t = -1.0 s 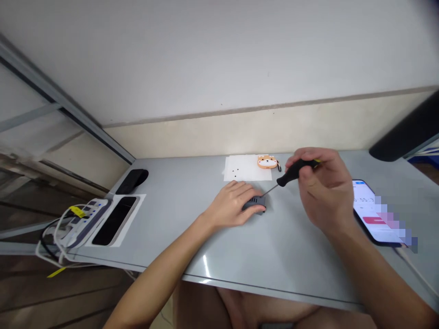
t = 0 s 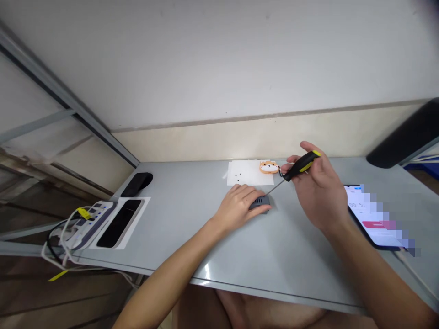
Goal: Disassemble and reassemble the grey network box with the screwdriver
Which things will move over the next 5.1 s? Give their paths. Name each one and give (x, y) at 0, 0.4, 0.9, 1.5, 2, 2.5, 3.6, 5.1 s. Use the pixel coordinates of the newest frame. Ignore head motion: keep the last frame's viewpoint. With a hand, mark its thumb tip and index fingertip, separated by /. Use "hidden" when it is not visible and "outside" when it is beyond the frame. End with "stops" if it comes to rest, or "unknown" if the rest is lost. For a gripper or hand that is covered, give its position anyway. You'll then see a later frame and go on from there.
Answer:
right hand: (314, 157)/(299, 149) (313, 156)/(300, 170) (309, 162)/(300, 152) (311, 162)/(307, 155) (308, 165)/(304, 157) (306, 166)/(301, 158) (308, 167)/(304, 156) (305, 171)/(300, 161)

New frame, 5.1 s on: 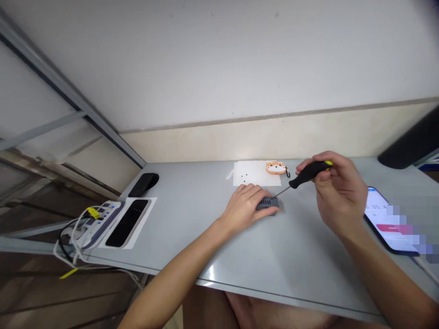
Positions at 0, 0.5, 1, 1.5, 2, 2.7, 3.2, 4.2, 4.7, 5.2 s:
black and yellow screwdriver: (300, 179) (303, 178) (302, 177) (300, 178) (305, 177) (305, 177) (305, 174) (303, 171) (309, 168) (310, 168)
left hand: (280, 210)/(271, 199) (280, 211)/(271, 199) (280, 210)/(269, 200) (279, 210)/(269, 201) (280, 210)/(270, 201) (280, 210)/(270, 201) (270, 197)/(270, 199) (245, 180)/(248, 178) (239, 182)/(245, 183) (240, 183)/(247, 182)
right hand: (319, 171)/(313, 161) (321, 170)/(315, 160) (320, 169)/(316, 159) (319, 170)/(314, 159) (322, 169)/(316, 158) (322, 168)/(317, 159) (331, 163)/(325, 155) (323, 158)/(320, 153) (328, 155)/(325, 151) (330, 155)/(325, 151)

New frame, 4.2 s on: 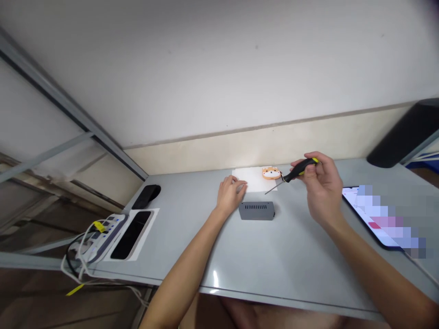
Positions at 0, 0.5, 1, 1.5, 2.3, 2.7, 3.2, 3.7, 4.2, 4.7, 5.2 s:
black and yellow screwdriver: (291, 175) (296, 173) (297, 172) (303, 177) (305, 222) (308, 229) (313, 238) (317, 242) (269, 197) (269, 197) (282, 186)
network box base with green circuit board: (257, 212) (257, 212) (257, 212) (257, 212) (263, 208) (265, 208) (265, 210) (264, 211) (260, 212) (254, 212) (254, 211)
grey vented network box cover: (257, 211) (257, 211) (257, 211) (257, 211) (264, 207) (266, 207) (267, 209) (265, 210) (268, 211) (274, 211) (289, 207)
left hand: (243, 186)/(246, 184) (237, 189)/(242, 189) (238, 189)/(245, 188) (242, 187)/(247, 186) (260, 204)/(262, 198) (261, 204)/(263, 199) (263, 205)/(264, 200) (266, 228)/(270, 203) (259, 229)/(267, 198) (255, 230)/(266, 199) (249, 225)/(261, 200)
right hand: (306, 164)/(304, 159) (311, 161)/(309, 156) (312, 160)/(309, 157) (314, 161)/(310, 157) (279, 198)/(287, 207) (279, 207)/(288, 210) (281, 215)/(292, 219) (282, 218)/(289, 224) (271, 183)/(270, 188) (271, 186)/(269, 189) (286, 173)/(284, 178)

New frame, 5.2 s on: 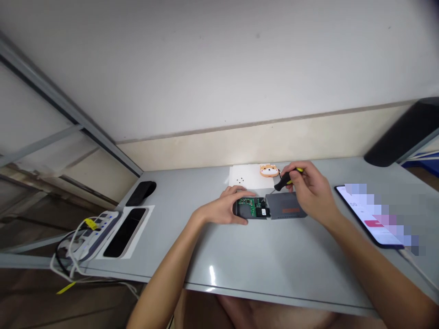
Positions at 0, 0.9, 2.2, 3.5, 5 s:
black and yellow screwdriver: (281, 184) (259, 185) (265, 182) stops
grey vented network box cover: (287, 206) (277, 209) stops
left hand: (247, 223)/(259, 198) (257, 216)/(252, 211) (250, 214)/(252, 210) (251, 213)/(252, 210) (254, 215)/(253, 206)
right hand: (285, 171)/(283, 176) (261, 165)/(255, 169) (279, 156)/(268, 172) (272, 159)/(264, 174) (272, 165)/(266, 179)

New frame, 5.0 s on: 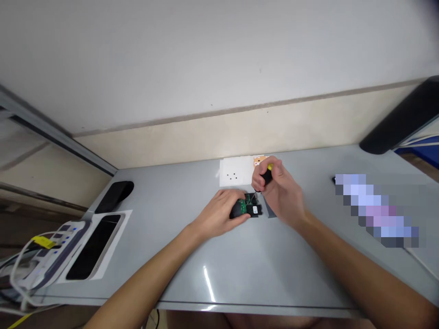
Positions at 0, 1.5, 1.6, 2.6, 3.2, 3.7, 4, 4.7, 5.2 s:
right hand: (273, 158)/(264, 175) (268, 157)/(268, 171) (265, 160)/(269, 172) (274, 145)/(261, 163) (278, 144)/(264, 167) (271, 152)/(263, 165) (278, 147)/(266, 162) (276, 149)/(267, 164) (257, 163)/(260, 157)

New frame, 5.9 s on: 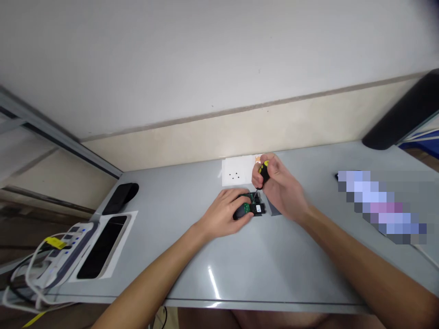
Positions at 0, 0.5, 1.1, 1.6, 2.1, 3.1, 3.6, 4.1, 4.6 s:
right hand: (269, 156)/(265, 169) (271, 158)/(258, 179) (273, 156)/(267, 175) (272, 158)/(266, 176) (273, 157)/(267, 175) (268, 158)/(265, 176) (269, 158)/(264, 177) (266, 162)/(263, 179) (266, 163)/(261, 180)

